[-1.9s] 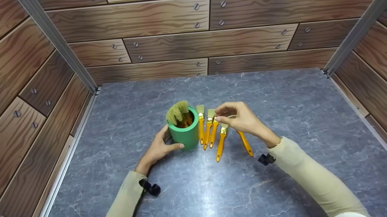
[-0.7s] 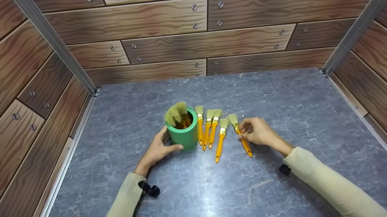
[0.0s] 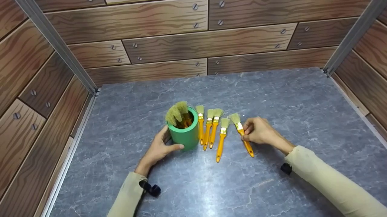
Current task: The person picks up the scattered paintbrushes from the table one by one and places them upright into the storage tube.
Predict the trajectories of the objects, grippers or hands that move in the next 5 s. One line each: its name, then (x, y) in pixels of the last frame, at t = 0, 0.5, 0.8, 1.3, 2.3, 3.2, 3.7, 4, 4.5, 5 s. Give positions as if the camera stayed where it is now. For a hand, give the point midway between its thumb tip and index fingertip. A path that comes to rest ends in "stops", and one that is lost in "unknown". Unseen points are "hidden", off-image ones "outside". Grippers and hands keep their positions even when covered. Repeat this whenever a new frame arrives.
orange-handled paintbrush: (243, 134) (242, 134) (242, 126) (236, 116) (214, 103) (194, 99) (186, 98) hidden hidden hidden
right hand: (247, 137) (247, 137) (246, 129) (241, 121) (219, 111) (199, 106) (192, 104) (192, 102) (196, 105) (207, 114)

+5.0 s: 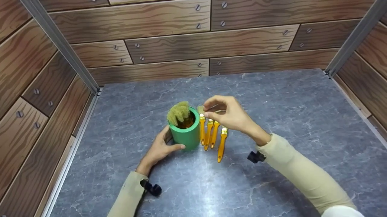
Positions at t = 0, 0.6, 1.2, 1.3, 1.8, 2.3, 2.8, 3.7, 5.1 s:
orange-handled paintbrush: (223, 140) (223, 140) (223, 141) (223, 140) (226, 141) (232, 139) (233, 139) (231, 114) (196, 99)
right hand: (209, 115) (219, 128) (226, 141) (226, 142) (230, 143) (236, 142) (237, 142) (235, 121) (202, 106)

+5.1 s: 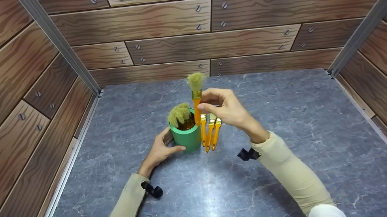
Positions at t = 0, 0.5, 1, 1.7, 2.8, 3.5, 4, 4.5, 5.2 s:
orange-handled paintbrush: (197, 101) (185, 104) hidden hidden hidden hidden hidden hidden hidden
orange-handled paintbrush: (216, 131) (216, 131) (216, 131) (216, 131) (216, 131) (216, 130) (222, 130) (225, 130) (226, 126)
right hand: (202, 108) (191, 110) (190, 112) (200, 115) (215, 127) (221, 134) (226, 134) (230, 133) (232, 131)

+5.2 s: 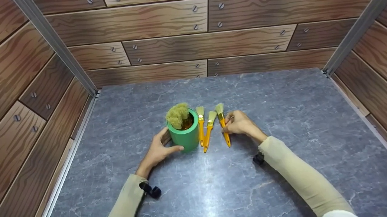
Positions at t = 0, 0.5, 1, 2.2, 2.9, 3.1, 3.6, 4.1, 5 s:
orange-handled paintbrush: (224, 125) (223, 119) (219, 110) (199, 98) (186, 102) (185, 108) (185, 115) hidden hidden
right hand: (229, 131) (229, 125) (224, 117) (205, 106) (193, 109) (192, 114) (192, 120) (193, 119) (208, 125)

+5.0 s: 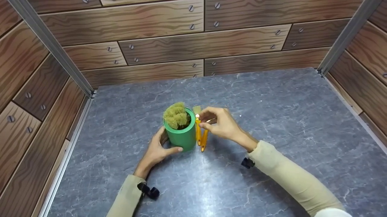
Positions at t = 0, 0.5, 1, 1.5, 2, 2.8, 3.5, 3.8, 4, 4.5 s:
orange-handled paintbrush: (206, 131) (206, 132) (207, 131) (212, 130) (212, 129) (212, 122) (205, 106) (202, 100) (202, 98) (199, 96)
right hand: (205, 124) (210, 133) (213, 134) (218, 133) (218, 133) (218, 126) (210, 113) (207, 109) (206, 107) (203, 105)

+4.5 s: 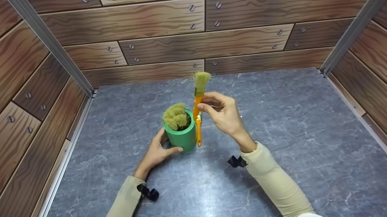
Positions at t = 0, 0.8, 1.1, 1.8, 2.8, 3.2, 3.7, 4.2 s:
orange-handled paintbrush: (198, 98) (190, 108) hidden hidden hidden hidden hidden hidden
right hand: (203, 106) (195, 113) (195, 113) (199, 114) (202, 125) (205, 132) stops

